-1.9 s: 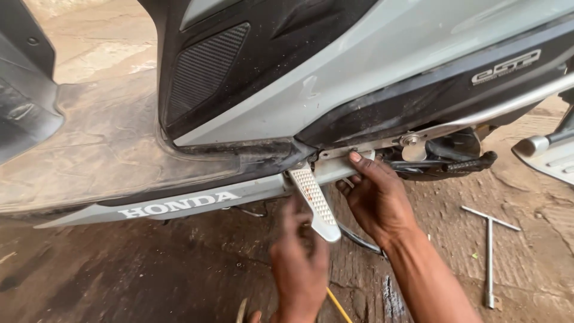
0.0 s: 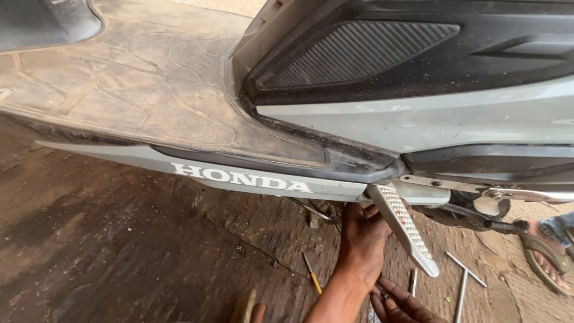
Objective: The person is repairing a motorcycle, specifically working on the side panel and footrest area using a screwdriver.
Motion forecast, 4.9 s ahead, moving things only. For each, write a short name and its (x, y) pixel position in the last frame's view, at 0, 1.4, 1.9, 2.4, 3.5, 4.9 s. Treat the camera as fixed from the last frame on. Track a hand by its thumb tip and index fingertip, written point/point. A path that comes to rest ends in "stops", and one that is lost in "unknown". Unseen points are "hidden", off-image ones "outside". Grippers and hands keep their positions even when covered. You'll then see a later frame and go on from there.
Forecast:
yellow screwdriver with green handle: (315, 282) (315, 282) (315, 282) (315, 282) (315, 282) outside
left hand: (401, 206)/(391, 193) (380, 215)/(377, 204) (394, 205)/(396, 201) (387, 183)/(388, 176) (342, 203)/(351, 194) (372, 229)/(371, 226)

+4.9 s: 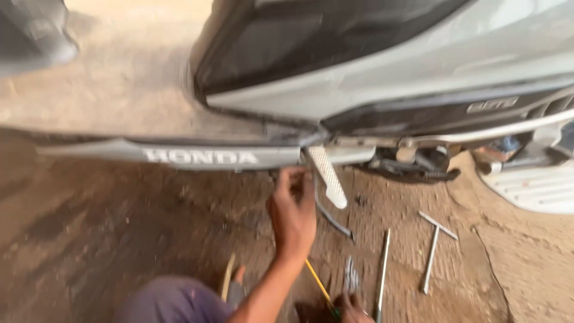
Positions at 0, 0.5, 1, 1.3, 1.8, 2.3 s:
yellow screwdriver with green handle: (320, 285) (331, 266) (349, 232) (345, 229) (358, 230) (399, 225)
left hand: (314, 175)/(315, 174) (343, 146)/(340, 137) (336, 134)/(333, 141) (338, 135)/(333, 141) (336, 135)/(332, 143) (388, 185)/(389, 174)

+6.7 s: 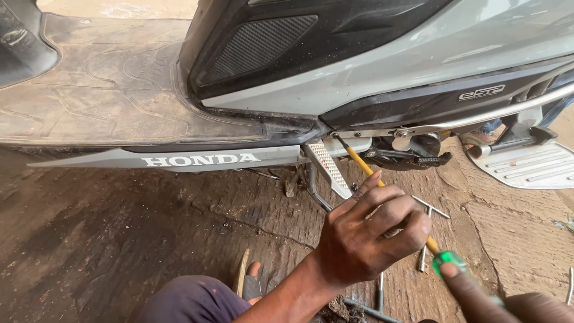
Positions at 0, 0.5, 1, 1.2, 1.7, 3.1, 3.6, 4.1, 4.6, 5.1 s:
yellow screwdriver with green handle: (395, 202) (388, 229) (395, 228) (421, 212) (407, 204) (379, 248) (366, 254) (372, 247) (351, 237) (340, 230)
left hand: (427, 224)/(423, 223) (389, 194)/(388, 188) (380, 186)/(387, 178) (406, 196)/(407, 191) (400, 189)/(398, 188) (380, 209)/(377, 201) (370, 205)/(372, 197) (373, 204)/(376, 179) (351, 258)/(373, 244) (356, 230)/(358, 228)

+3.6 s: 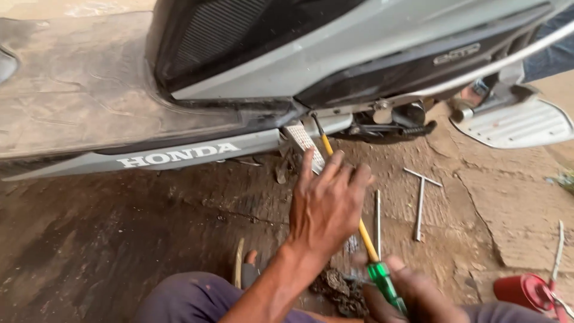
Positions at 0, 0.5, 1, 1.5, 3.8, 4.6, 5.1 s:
yellow screwdriver with green handle: (361, 229) (367, 222) (345, 214) (334, 208) (361, 206) (360, 213) (377, 208)
left hand: (361, 179)/(362, 171) (364, 178)/(365, 151) (345, 235)/(366, 218) (349, 206)/(351, 204) (380, 212)/(384, 210) (377, 204)/(381, 213) (383, 204)/(399, 195)
right hand: (379, 271)/(375, 255) (396, 270)/(373, 247) (358, 271)/(351, 253) (372, 269)/(362, 243) (368, 275)/(372, 278) (374, 272)/(366, 267) (392, 282)/(396, 262)

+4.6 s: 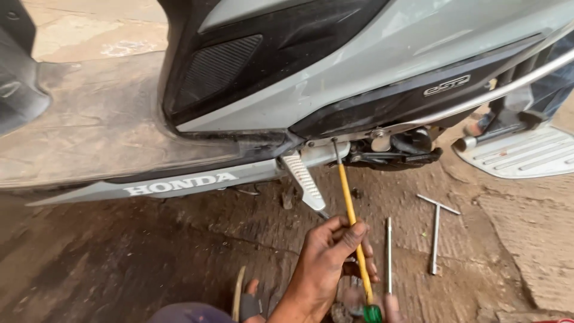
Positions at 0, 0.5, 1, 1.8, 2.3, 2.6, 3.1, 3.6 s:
yellow screwdriver with green handle: (355, 233) (368, 229) (368, 232) (362, 233) (373, 245) (367, 253) (364, 242) (357, 239)
left hand: (361, 225)/(366, 233) (365, 225)/(385, 216) (367, 213)/(382, 207) (333, 158)/(353, 181) (350, 162)/(363, 179) (351, 177)/(342, 172) (344, 179)/(324, 168) (343, 180)/(336, 160)
right hand: (374, 295)/(368, 290) (387, 306)/(393, 285) (382, 290)/(408, 271) (379, 286)/(401, 270) unknown

